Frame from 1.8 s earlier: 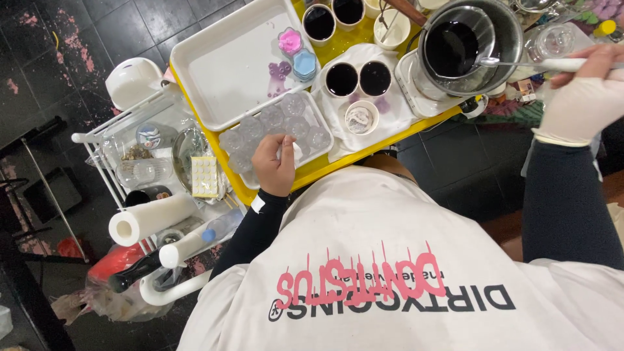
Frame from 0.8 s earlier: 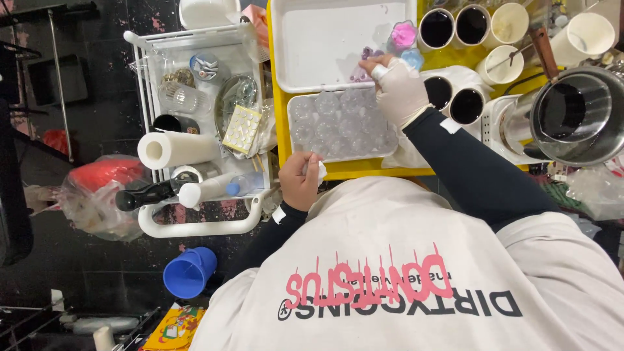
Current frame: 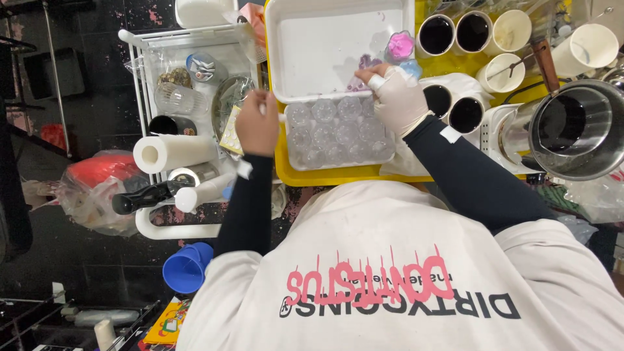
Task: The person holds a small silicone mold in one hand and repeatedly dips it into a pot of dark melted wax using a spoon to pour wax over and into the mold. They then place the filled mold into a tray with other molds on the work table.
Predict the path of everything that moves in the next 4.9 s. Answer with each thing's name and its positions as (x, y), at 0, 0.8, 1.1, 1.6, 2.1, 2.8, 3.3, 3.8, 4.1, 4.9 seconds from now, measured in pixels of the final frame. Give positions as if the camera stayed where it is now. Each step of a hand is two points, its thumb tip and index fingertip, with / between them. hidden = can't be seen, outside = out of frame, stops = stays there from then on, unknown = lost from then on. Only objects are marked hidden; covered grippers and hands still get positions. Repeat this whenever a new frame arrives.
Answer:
left hand: (271, 95)/(267, 97) (272, 79)/(259, 78) (270, 79)/(259, 77) (268, 78)/(258, 76) (267, 77)/(257, 76) stops
right hand: (375, 87)/(357, 74) (358, 100)/(340, 84) (352, 115)/(331, 99) (356, 106)/(336, 86) (352, 101)/(331, 80) (346, 106)/(327, 89) (343, 107)/(327, 90) (342, 106)/(324, 89) (346, 99)/(329, 81) (344, 113)/(324, 90)

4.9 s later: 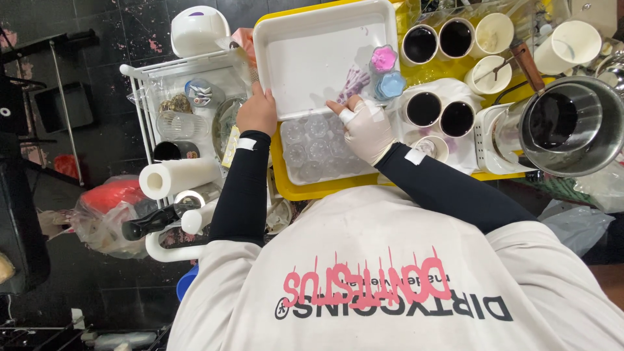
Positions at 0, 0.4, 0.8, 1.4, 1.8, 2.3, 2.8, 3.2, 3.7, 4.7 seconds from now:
metal spoon with white handle: (367, 100) (367, 97) (366, 99) (368, 99) (372, 96) (366, 104) (366, 104) (367, 96) (559, 124) (586, 131)
right hand: (349, 124)/(328, 103) (348, 115)/(331, 100) (348, 120)/(327, 102) (349, 117)/(331, 102) (352, 115)/(334, 98) (347, 121)/(331, 103) (347, 119)/(331, 105) (379, 97)/(374, 80) (615, 138)/(622, 122) (614, 134)/(609, 125)

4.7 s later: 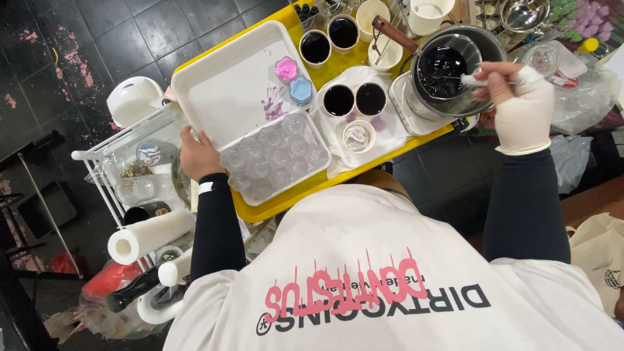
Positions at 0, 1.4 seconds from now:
metal spoon with white handle: (472, 80) (522, 80)
right hand: (494, 75)/(488, 69) (574, 70)/(580, 43)

